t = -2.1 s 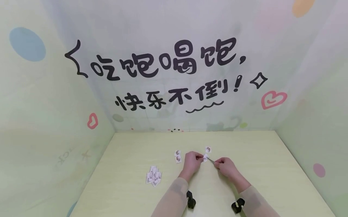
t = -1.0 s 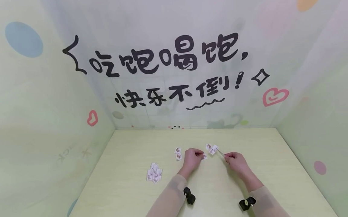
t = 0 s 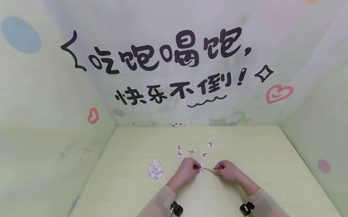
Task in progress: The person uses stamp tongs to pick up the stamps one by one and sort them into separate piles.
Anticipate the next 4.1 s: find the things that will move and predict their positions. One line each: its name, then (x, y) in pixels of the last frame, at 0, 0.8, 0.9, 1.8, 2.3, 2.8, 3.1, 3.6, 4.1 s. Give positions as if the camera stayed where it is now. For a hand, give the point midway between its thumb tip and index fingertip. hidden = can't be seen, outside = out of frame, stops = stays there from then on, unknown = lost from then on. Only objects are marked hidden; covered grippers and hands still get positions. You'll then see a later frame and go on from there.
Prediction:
metal stamp tongs: (211, 171) (211, 169) (211, 170) (211, 172) (204, 172) (185, 173) (178, 172) stops
long white stamp with reddish print: (202, 169) (202, 167) (202, 168) (203, 168) (195, 168) (176, 170) (169, 176) stops
left hand: (194, 169) (196, 169) (196, 169) (195, 168) (186, 166) (167, 166) (158, 166) (157, 172) (162, 178)
right hand: (209, 171) (205, 172) (205, 173) (208, 173) (201, 173) (183, 174) (176, 174) stops

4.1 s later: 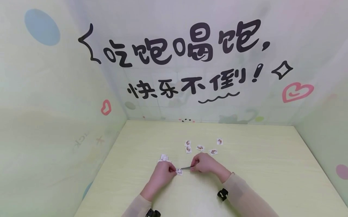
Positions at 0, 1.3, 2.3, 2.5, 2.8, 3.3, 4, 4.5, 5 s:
metal stamp tongs: (187, 168) (183, 166) (180, 168) (183, 168) (194, 169) (213, 159) (211, 147) stops
long white stamp with reddish print: (178, 172) (172, 166) (170, 165) (171, 166) (172, 166) hidden hidden hidden hidden
left hand: (170, 172) (159, 161) (156, 159) (158, 158) (164, 157) (191, 156) (195, 148) stops
right hand: (185, 168) (180, 167) (177, 169) (180, 170) (191, 170) (210, 161) (208, 149) stops

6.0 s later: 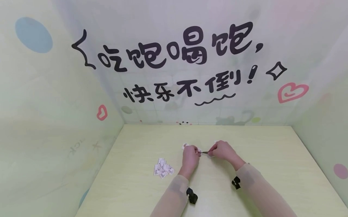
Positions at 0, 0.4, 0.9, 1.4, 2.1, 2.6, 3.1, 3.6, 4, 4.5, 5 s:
metal stamp tongs: (206, 153) (206, 153) (210, 159) (215, 170) (223, 173) (223, 172) (227, 171) (220, 163) (201, 157) (195, 151) (193, 153)
small white stamp with reddish picture: (199, 153) (199, 153) (204, 158) (209, 168) (213, 171) stops
left hand: (193, 152) (193, 152) (197, 156) (202, 167) (206, 172) (206, 172) (205, 172) (193, 166) (178, 150) stops
right hand: (203, 153) (204, 154) (209, 162) (213, 172) (221, 175) (221, 174) (225, 172) (216, 165) (199, 159) (192, 153) (191, 153)

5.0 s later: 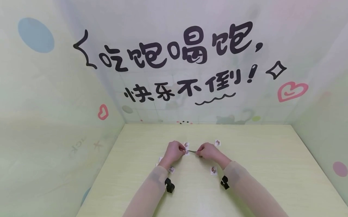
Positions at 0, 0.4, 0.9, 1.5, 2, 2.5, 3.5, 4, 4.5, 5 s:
metal stamp tongs: (194, 152) (194, 152) (193, 153) (197, 156) (197, 156) (199, 156) stops
small white stamp with reddish picture: (186, 152) (187, 152) (187, 153) (190, 157) (190, 155) (191, 157) (194, 159) stops
left hand: (180, 151) (179, 151) (179, 151) (185, 155) (183, 153) (183, 151) (185, 155) stops
right hand: (191, 153) (191, 153) (191, 154) (198, 155) (195, 157) (199, 156) stops

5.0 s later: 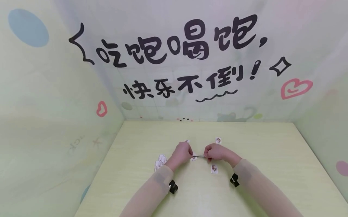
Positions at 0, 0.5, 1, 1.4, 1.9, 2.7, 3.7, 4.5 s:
metal stamp tongs: (200, 156) (200, 157) (206, 156) (211, 157) (212, 158) (224, 165) (229, 172) (231, 173)
small white stamp with reddish picture: (194, 157) (194, 157) (197, 155) (201, 156) (202, 156) (216, 163) (220, 168) (220, 169)
left hand: (186, 155) (186, 155) (180, 142) stops
right hand: (200, 156) (200, 157) (204, 156) (208, 158) (210, 159) (223, 167) (227, 173) (229, 175)

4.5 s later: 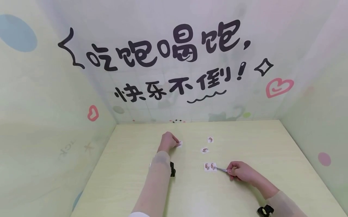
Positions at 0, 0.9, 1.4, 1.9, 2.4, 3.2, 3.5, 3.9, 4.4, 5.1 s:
metal stamp tongs: (223, 171) (217, 158) (192, 144) (188, 143) (188, 144) (186, 146) (185, 145) (185, 145) (186, 147) (187, 149)
right hand: (221, 172) (215, 160) (188, 146) (185, 145) (185, 146) (182, 148) (182, 148) (183, 147) (185, 149) (186, 150)

